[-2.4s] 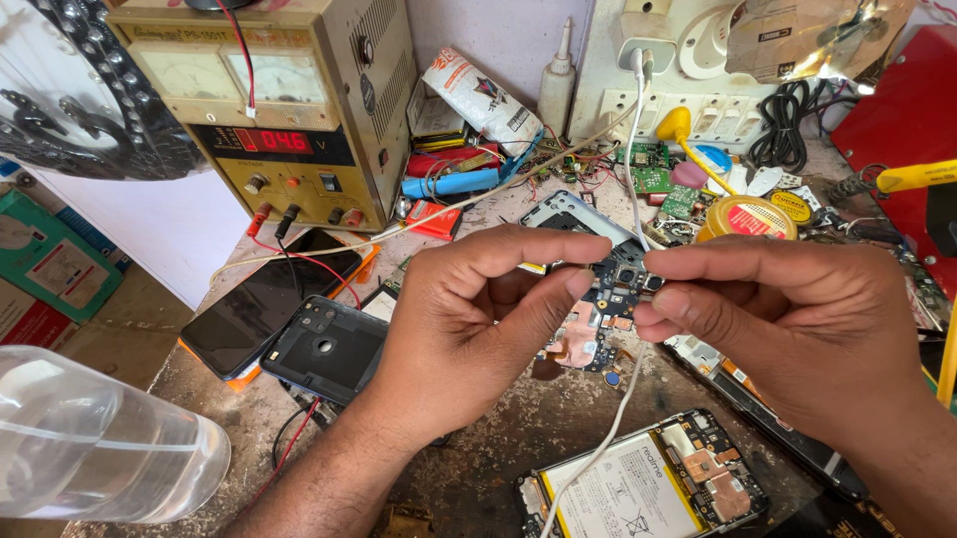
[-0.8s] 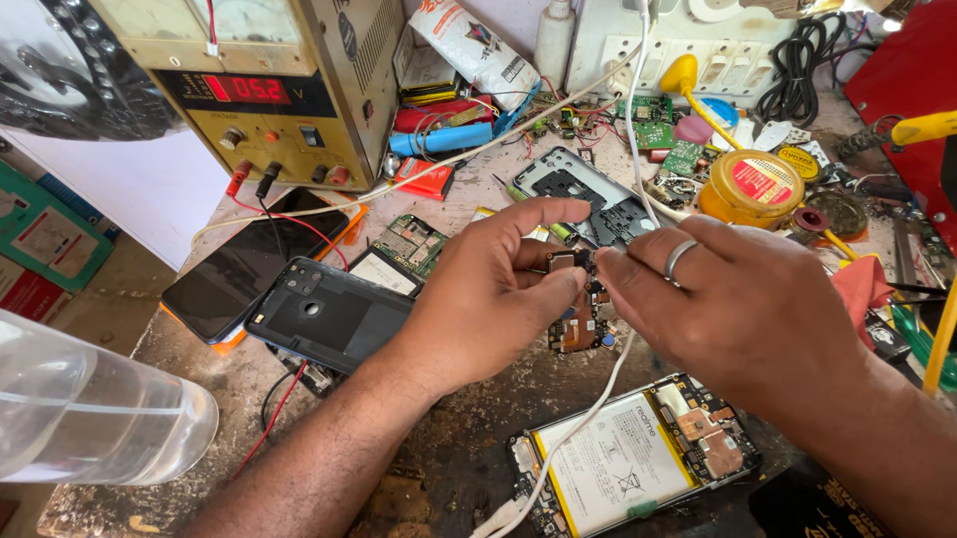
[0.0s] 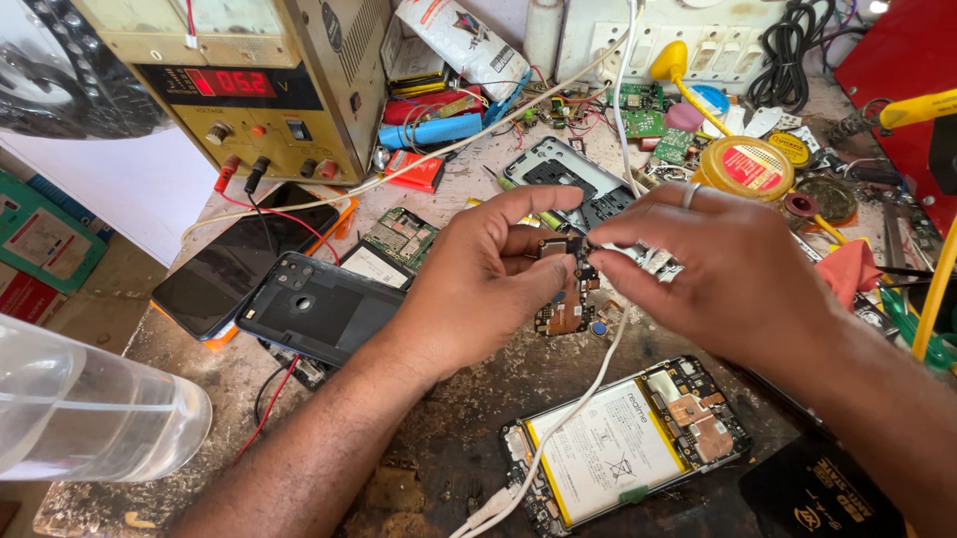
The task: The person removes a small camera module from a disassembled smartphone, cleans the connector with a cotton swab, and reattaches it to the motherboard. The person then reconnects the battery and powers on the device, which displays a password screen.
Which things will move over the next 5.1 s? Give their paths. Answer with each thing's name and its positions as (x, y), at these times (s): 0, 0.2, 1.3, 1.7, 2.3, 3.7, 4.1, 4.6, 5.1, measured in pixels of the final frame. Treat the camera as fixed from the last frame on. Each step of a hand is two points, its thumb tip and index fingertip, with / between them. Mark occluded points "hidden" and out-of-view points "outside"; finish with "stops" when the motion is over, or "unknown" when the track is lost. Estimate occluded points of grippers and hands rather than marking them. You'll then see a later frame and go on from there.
small phone motherboard: (565, 287) (565, 298) (563, 275) (561, 277) (576, 256) (576, 243) (580, 253) (590, 257) (601, 266)
small camera module: (583, 247) (589, 259) (638, 225) (637, 235) (630, 240) (624, 256) (622, 250) (628, 254) (636, 259)
left hand: (568, 269)/(580, 200) (564, 282)/(583, 208) (561, 245)/(578, 185) (564, 248)/(564, 196) (594, 292)/(584, 222) (609, 263)/(594, 236) (600, 270)/(596, 238) (601, 274)/(603, 235) (613, 280)/(615, 241)
right hand: (599, 264)/(602, 235) (610, 277)/(601, 253) (663, 224)/(647, 193) (666, 237)/(656, 202) (652, 239)/(648, 211) (644, 249)/(651, 193) (642, 257)/(653, 194) (646, 267)/(657, 204) (664, 260)/(681, 215)

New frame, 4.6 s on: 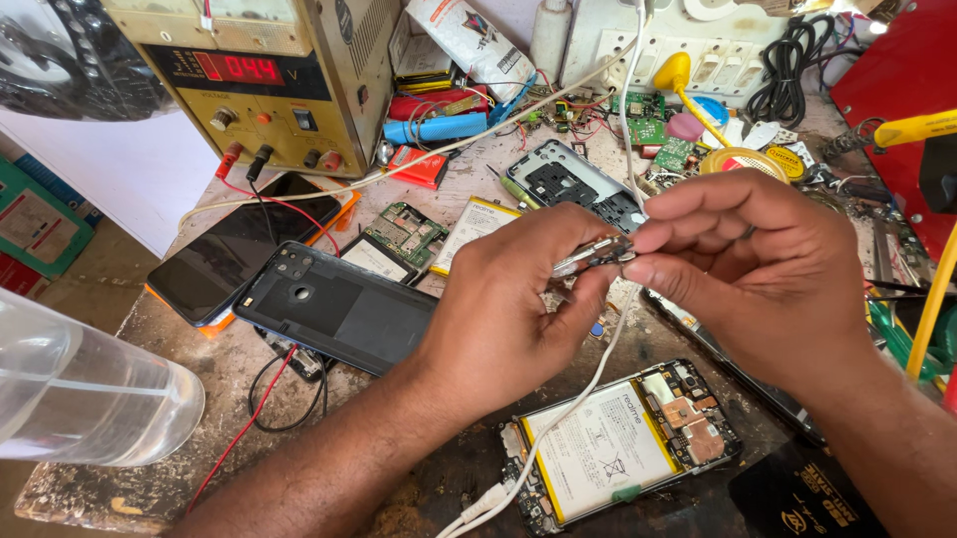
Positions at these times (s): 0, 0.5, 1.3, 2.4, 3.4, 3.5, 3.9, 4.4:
small phone motherboard: (592, 256) (603, 265) (597, 272) (598, 274) (528, 225) (505, 216) (499, 227) (488, 248)
small camera module: (628, 256) (636, 261) (634, 268) (634, 270) (672, 355) (675, 362) (687, 388) (685, 371)
left hand: (602, 273)/(606, 235) (614, 279)/(618, 241) (601, 283)/(610, 255) (601, 283)/(612, 259) (560, 255)/(545, 206) (540, 245)/(524, 197) (529, 255)/(516, 213) (553, 233)/(532, 180)
right hand: (645, 269)/(658, 207) (663, 262)/(682, 218) (660, 271)/(683, 229) (659, 274)/(684, 239) (670, 295)/(649, 274) (687, 331)/(678, 314) (711, 402)/(683, 378) (709, 376)/(688, 363)

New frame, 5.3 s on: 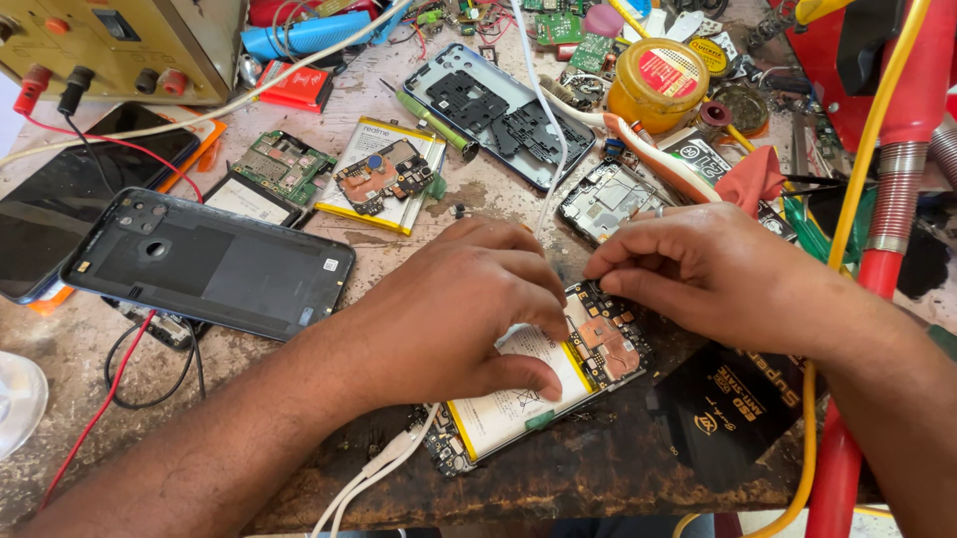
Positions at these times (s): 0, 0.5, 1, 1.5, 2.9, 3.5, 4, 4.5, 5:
small camera module: (592, 285) (600, 291) (604, 297) (600, 301) (602, 303) (594, 295) stops
small camera module: (459, 211) (459, 211) (459, 211) (459, 211) (459, 211) (459, 211) (459, 211) (525, 238) (597, 267)
left hand: (552, 406)/(554, 339) (546, 399)/(567, 287) (544, 390)/(587, 281) (550, 387)/(581, 285) (553, 396)/(587, 288) (551, 307)/(568, 256) (385, 120)/(402, 100) (401, 134)/(410, 109) (512, 258)/(529, 236)
right hand: (606, 291)/(598, 273) (621, 292)/(606, 274) (650, 311)/(626, 292) (643, 322)/(616, 298) (650, 324)/(622, 303) (633, 336)/(610, 306) (468, 213)/(467, 201) (460, 216)/(478, 208) (611, 272)/(593, 259)

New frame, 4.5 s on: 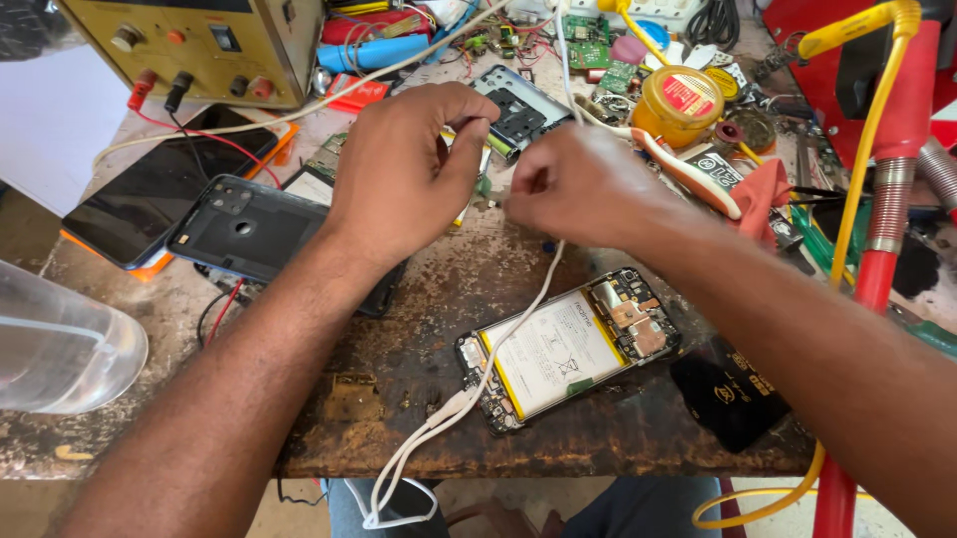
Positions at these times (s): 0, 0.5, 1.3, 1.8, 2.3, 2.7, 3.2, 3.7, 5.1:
small camera module: (565, 230) (630, 256) (606, 277) (626, 274) (625, 275) (622, 275) hidden hidden hidden
left hand: (474, 131)/(482, 111) (566, 236)/(580, 218) (579, 341)/(585, 283) (585, 332)/(608, 283) (586, 340)/(610, 289) (586, 252)/(600, 228) (473, 174)/(490, 166) (474, 149)/(477, 141) (585, 287)/(595, 261)
right hand: (511, 207)/(526, 201) (643, 260)/(626, 249) (623, 285)/(611, 277) (659, 308)/(634, 286) (650, 314)/(631, 289) (661, 334)/(628, 294) (617, 280)/(601, 250) (500, 210)/(502, 199) (648, 288)/(651, 271)

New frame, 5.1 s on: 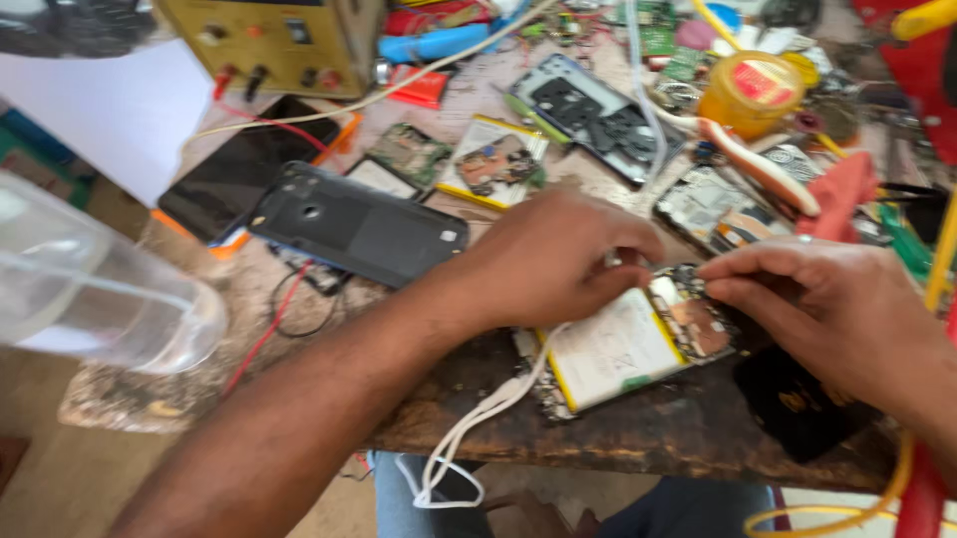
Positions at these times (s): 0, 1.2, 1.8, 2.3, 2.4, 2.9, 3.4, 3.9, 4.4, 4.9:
opened smartphone with battery: (628, 341) (627, 342) (633, 343) (631, 346) (632, 348) (637, 344) (642, 349) (641, 339) (638, 329) (662, 312)
left hand: (645, 283)/(656, 257) (668, 331)/(702, 287) (659, 335)/(684, 297) (654, 326)/(661, 292) (654, 325)/(664, 293) (664, 331)/(683, 288) (662, 325)/(679, 286) (681, 403)/(641, 252) (663, 389)/(618, 277) (673, 369)/(631, 253)
right hand: (710, 288)/(713, 270) (722, 314)/(711, 288) (726, 308)/(709, 286) (707, 328)/(701, 297) (722, 321)/(700, 294) (726, 315)/(700, 293) (719, 318)/(701, 288) (730, 295)/(690, 260) (712, 326)/(715, 251) (745, 341)/(760, 262)

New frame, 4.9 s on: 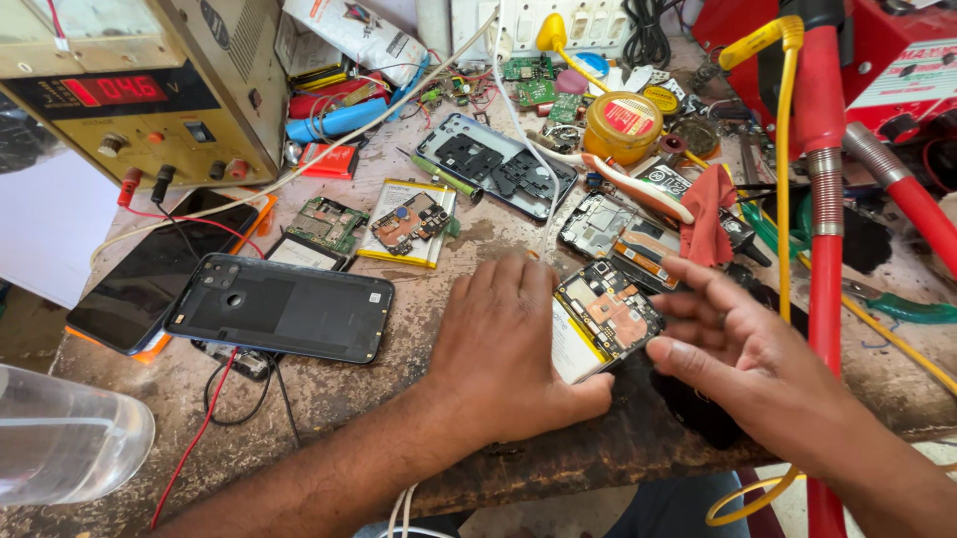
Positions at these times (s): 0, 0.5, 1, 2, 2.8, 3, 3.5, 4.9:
opened smartphone with battery: (579, 335) (625, 283) (580, 165) (505, 158) (532, 181) (530, 212) (535, 223) (568, 213)
white charging cable: (404, 505) (534, 447) (574, 404) (527, 383) (551, 381) (537, 387) (537, 396) (533, 399)
left hand: (600, 385)/(543, 286) (598, 314)/(549, 202) (548, 239)/(498, 154) (525, 232)/(512, 150) (538, 286)/(541, 182) (543, 312)/(564, 211) (542, 319)/(558, 219) (558, 321)/(575, 215)
right hand: (659, 345)/(661, 270) (684, 268)/(652, 250) (591, 220)/(581, 191) (580, 265)/(563, 219) (627, 197)/(600, 165) (606, 217)/(591, 185) (608, 232)/(590, 200) (638, 158)/(618, 138)

